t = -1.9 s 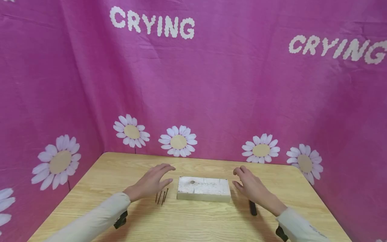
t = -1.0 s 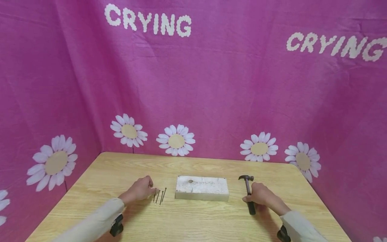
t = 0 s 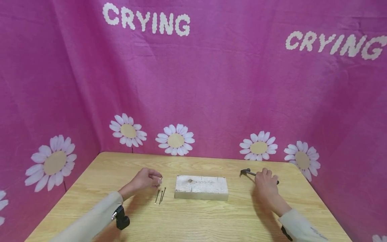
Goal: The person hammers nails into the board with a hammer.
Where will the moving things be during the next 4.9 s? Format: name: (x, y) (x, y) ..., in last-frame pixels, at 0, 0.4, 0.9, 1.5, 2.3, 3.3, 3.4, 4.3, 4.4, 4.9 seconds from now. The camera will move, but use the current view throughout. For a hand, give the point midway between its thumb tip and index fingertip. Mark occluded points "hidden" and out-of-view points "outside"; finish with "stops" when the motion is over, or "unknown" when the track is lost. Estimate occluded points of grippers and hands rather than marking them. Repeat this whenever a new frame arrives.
small claw hammer with black grip: (253, 175) (246, 172) (231, 168) (220, 168) (212, 167) (210, 171) (212, 160) (211, 164) (214, 155) (206, 167)
dark metal nail: (160, 182) (176, 178) (193, 177) stops
left hand: (165, 178) (180, 173) (197, 170) (200, 172) stops
right hand: (261, 177) (251, 176) (238, 172) (229, 172) (222, 170) (221, 171) (222, 167) (222, 169) (223, 165) (220, 169)

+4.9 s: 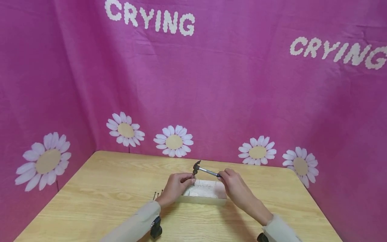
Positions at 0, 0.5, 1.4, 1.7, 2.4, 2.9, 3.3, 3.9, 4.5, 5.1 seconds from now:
small claw hammer with black grip: (211, 173) (213, 171) (214, 162) (212, 169) (212, 173) (216, 163) (215, 166) (211, 171) (215, 172) (219, 174)
right hand: (220, 173) (222, 173) (221, 168) (222, 170) (221, 173) (223, 168) (223, 170) (221, 172) (223, 175) (227, 177)

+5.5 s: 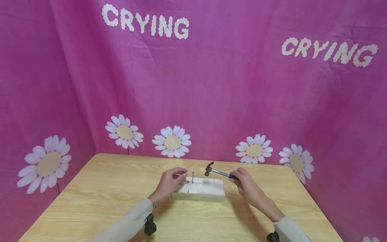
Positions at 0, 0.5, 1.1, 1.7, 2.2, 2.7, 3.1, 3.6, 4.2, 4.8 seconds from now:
small claw hammer with black grip: (222, 173) (226, 174) (230, 174) (231, 174) (229, 176) (229, 177) (229, 174) (226, 172) stops
dark metal nail: (154, 196) (154, 196) (154, 196) (153, 199) (151, 196) (162, 182) (183, 171) (196, 168) (201, 177) (203, 178)
left hand: (190, 171) (172, 173) (156, 190) (156, 193) (153, 196) (168, 177) (187, 166) (200, 163) (204, 173) (206, 172)
right hand: (230, 176) (235, 177) (238, 176) (239, 176) (237, 178) (238, 178) (237, 176) (235, 175) (235, 176) (232, 176)

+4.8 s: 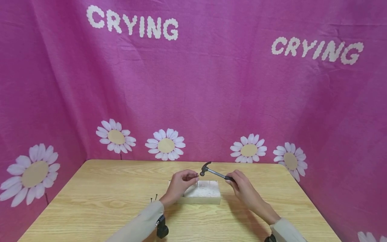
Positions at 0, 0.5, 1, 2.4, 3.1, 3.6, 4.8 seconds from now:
small claw hammer with black grip: (218, 174) (220, 174) (224, 172) (217, 172) (214, 171) (211, 173) (212, 167)
dark metal nail: (198, 180) (198, 179) (202, 173) (195, 182) stops
right hand: (227, 177) (229, 177) (232, 176) (226, 176) (223, 174) (222, 174) (222, 169)

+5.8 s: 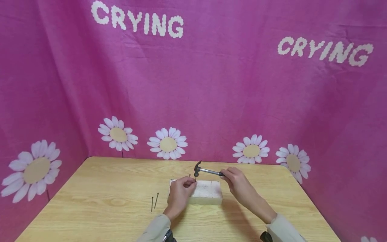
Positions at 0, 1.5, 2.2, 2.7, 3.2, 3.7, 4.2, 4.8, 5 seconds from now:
small claw hammer with black grip: (212, 172) (212, 169) (219, 158) (215, 168) (212, 171) (219, 160) (219, 162) (215, 167) (213, 171)

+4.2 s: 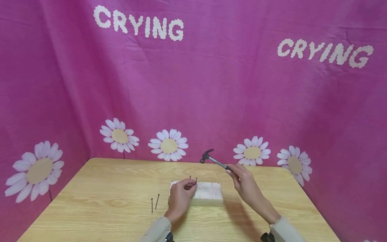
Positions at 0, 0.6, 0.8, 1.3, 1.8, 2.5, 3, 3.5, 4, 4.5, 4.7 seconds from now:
small claw hammer with black grip: (219, 163) (215, 168) (213, 172) (216, 163) (214, 167) (216, 164) (213, 171) (212, 176) (218, 165) (219, 163) (212, 176)
right hand: (226, 170) (224, 172) (223, 173) (224, 169) (222, 173) (224, 170) (223, 173) (222, 177) (225, 171) (226, 171) (222, 177)

